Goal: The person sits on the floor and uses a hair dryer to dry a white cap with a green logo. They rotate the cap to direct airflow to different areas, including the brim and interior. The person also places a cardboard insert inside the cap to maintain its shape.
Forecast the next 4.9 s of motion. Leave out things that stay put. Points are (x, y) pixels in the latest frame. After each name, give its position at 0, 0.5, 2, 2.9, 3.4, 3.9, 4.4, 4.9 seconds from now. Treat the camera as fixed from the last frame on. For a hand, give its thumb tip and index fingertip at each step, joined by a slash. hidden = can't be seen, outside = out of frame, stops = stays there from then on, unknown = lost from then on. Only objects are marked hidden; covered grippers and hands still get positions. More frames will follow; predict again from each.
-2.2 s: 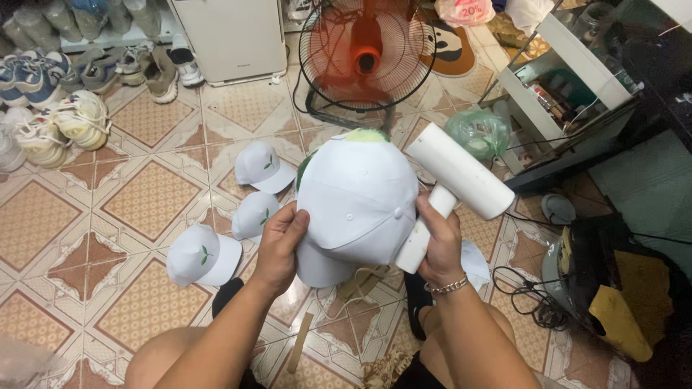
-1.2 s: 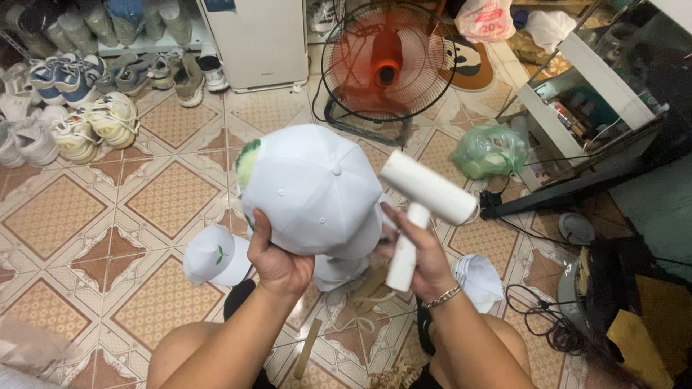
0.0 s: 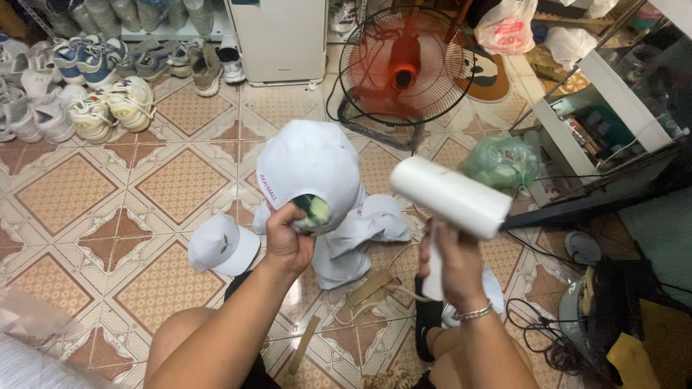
white cap with green sprout logo: (309, 173) (312, 170) (321, 166) (323, 167) (319, 169) (323, 170) stops
white handheld dryer: (448, 205) (436, 210) (420, 215) (421, 215) (408, 224) (422, 215) (407, 226) (418, 215)
watermelon plush toy: (313, 212) (317, 215) (322, 225) (320, 226) (314, 227) (319, 230) stops
left hand: (303, 211)/(311, 195) (307, 214)/(309, 191) (309, 224)/(309, 185) (306, 224)/(311, 187) (304, 223)/(308, 188) (305, 224)/(311, 190) (306, 224)/(309, 185) (307, 226)/(303, 173)
right hand: (441, 222)/(430, 226) (436, 223)/(411, 239) (398, 246)/(404, 242) (399, 246)/(404, 243) (396, 255)/(399, 243) (402, 248)/(407, 246) (394, 254)/(399, 248) (399, 249)/(405, 249)

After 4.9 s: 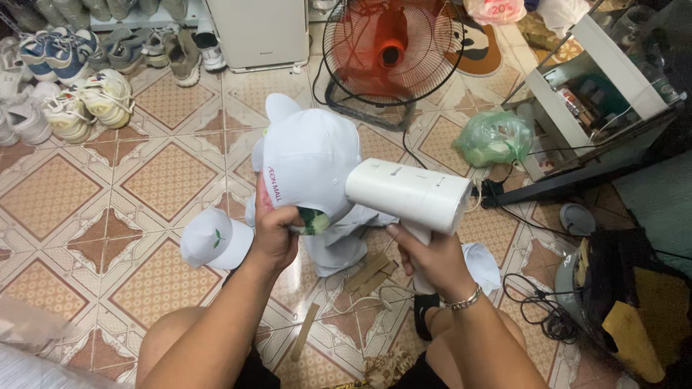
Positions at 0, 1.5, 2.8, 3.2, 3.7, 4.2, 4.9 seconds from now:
white cap with green sprout logo: (310, 160) (311, 164) (324, 165) (325, 166) (329, 160) (338, 163) (338, 165)
white handheld dryer: (409, 200) (391, 219) (413, 202) (412, 203) (401, 219) (415, 206) (412, 207)
watermelon plush toy: (310, 220) (305, 219) (286, 187) (284, 187) (297, 184) (308, 186) (311, 192)
left hand: (295, 218)/(288, 163) (298, 216)/(292, 168) (309, 218)/(293, 162) (305, 218)/(294, 161) (316, 218)/(298, 161) (315, 221)/(307, 168) (312, 230)/(313, 175)
right hand: (390, 235)/(397, 236) (384, 250)/(388, 231) (390, 235)/(396, 235) (392, 237)/(397, 235) (389, 249)/(393, 232) (399, 245)/(401, 228) (401, 246)/(404, 235)

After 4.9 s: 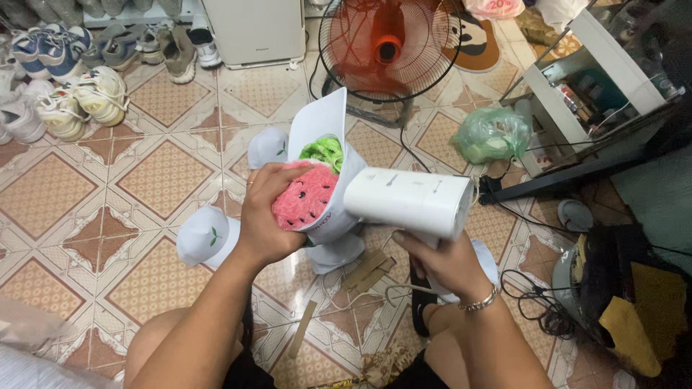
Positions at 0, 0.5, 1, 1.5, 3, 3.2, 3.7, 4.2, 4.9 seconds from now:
white cap with green sprout logo: (333, 162) (333, 161) (330, 156) (331, 152) (351, 198) (371, 204) (399, 267) (391, 244) (315, 168)
white handheld dryer: (409, 204) (400, 217) (411, 206) (403, 214) (465, 185) (470, 179) (432, 166) (468, 161) (415, 192)
watermelon plush toy: (306, 190) (307, 193) (314, 197) (315, 199) (324, 281) (355, 287) (456, 361) hidden hidden
left hand: (308, 229)/(308, 173) (309, 230)/(310, 176) (310, 231)/(315, 180) (312, 230)/(317, 182) (304, 266)/(334, 223) (331, 282)/(355, 240) (286, 200)/(366, 207) (321, 223)/(347, 211) (324, 221)/(325, 212)
right hand: (397, 244)/(401, 233) (393, 252)/(398, 235) (399, 245)/(404, 229) (394, 247)/(398, 223) (437, 202)/(421, 195) (438, 202)/(411, 190) (422, 221)/(395, 218) (440, 188)/(430, 192) (400, 218)/(403, 210)

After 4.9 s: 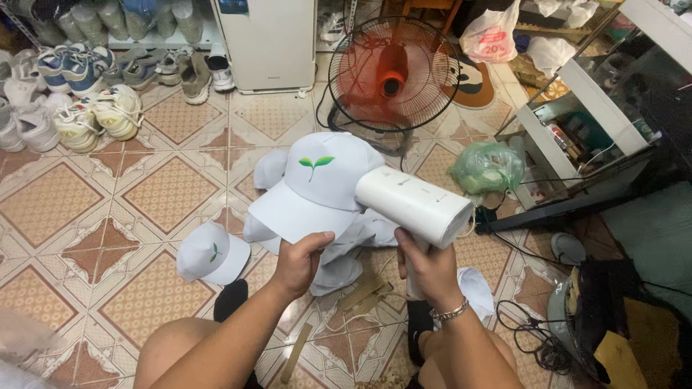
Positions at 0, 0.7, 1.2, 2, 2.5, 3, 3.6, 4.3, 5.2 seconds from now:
white cap with green sprout logo: (320, 184) (318, 188) (316, 192) (383, 230) (315, 185) (328, 177) (331, 182) (326, 176) (333, 184)
white handheld dryer: (414, 210) (422, 209) (401, 218) (495, 201) (432, 208) (385, 221) (405, 214) (387, 229) (399, 217)
watermelon plush toy: hidden hidden hidden hidden (269, 174) (293, 169) (299, 174) (289, 174) (298, 172)
left hand: (326, 234)/(328, 226) (342, 245)/(340, 230) (343, 247)/(343, 233) (351, 291)/(368, 265) (332, 243)/(326, 217) (336, 250)/(334, 220) (340, 256)/(341, 215) (340, 257)/(337, 212) (333, 256)/(331, 230)
right hand: (400, 234)/(403, 227) (398, 235)/(401, 235) (386, 244)/(390, 239) (488, 215)/(455, 223) (410, 232)/(411, 227) (373, 247)/(379, 225) (381, 237)/(386, 239) (373, 246)/(373, 248) (382, 245)/(389, 234)

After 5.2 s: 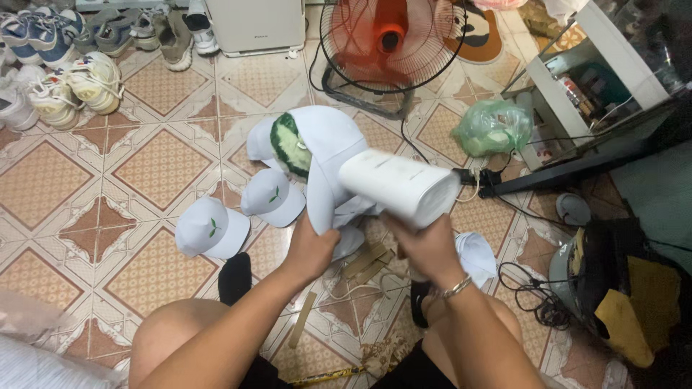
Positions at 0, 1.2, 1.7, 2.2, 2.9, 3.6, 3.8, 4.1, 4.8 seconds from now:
white cap with green sprout logo: (329, 156) (311, 177) (321, 178) (313, 185) (304, 172) (298, 165) (301, 167) (299, 160) (299, 166)
white handheld dryer: (400, 189) (372, 204) (429, 190) (413, 194) (374, 199) (379, 193) (371, 194) (368, 198) (374, 194)
left hand: (332, 232)/(329, 205) (309, 223)/(313, 206) (282, 219)/(304, 184) (279, 220)/(302, 193) (294, 224)/(303, 199) (306, 220)/(304, 206) (306, 221)/(308, 206) (305, 217)/(308, 211) (300, 225)/(306, 197)
right hand: (383, 219)/(390, 207) (378, 233)/(381, 219) (420, 218)/(421, 205) (402, 224)/(411, 207) (361, 228)/(365, 216) (359, 219)/(365, 221) (353, 224)/(359, 221) (353, 224)/(360, 220) (358, 224)/(364, 216)

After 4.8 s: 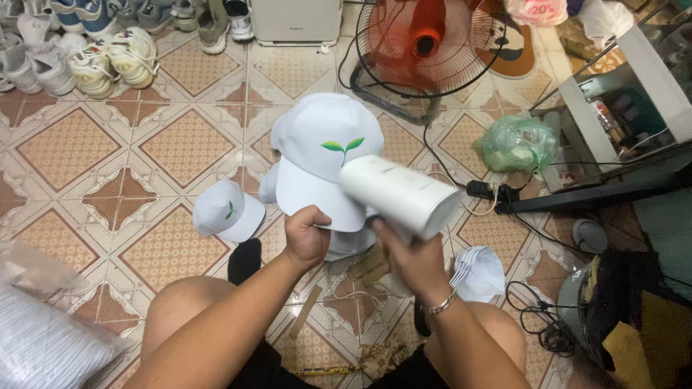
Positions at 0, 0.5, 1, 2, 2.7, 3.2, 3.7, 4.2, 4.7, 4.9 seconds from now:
white cap with green sprout logo: (327, 160) (336, 165) (334, 176) (333, 167) (333, 158) (383, 189) (372, 195) (339, 170) stops
white handheld dryer: (400, 197) (410, 200) (429, 189) (416, 188) (441, 184) (489, 177) (456, 181) (404, 202) (404, 200) (411, 195)
watermelon plush toy: hidden hidden hidden hidden (287, 136) (351, 149) (333, 160) (304, 151) stops
left hand: (321, 219)/(329, 192) (318, 219)/(328, 200) (322, 217)/(325, 210) (313, 217)/(325, 191) (330, 219)/(334, 224) (345, 230)/(367, 189) (337, 218)/(356, 181) (332, 214)/(342, 179) (337, 215)/(341, 184) (339, 215)/(343, 186)
right hand: (381, 225)/(387, 217) (394, 225)/(402, 208) (403, 218)/(413, 203) (394, 218)/(403, 209) (416, 205)/(421, 207) (471, 192)/(451, 202) (435, 198)/(432, 192) (389, 232)/(395, 208) (386, 229)/(389, 219) (387, 224)/(389, 220)

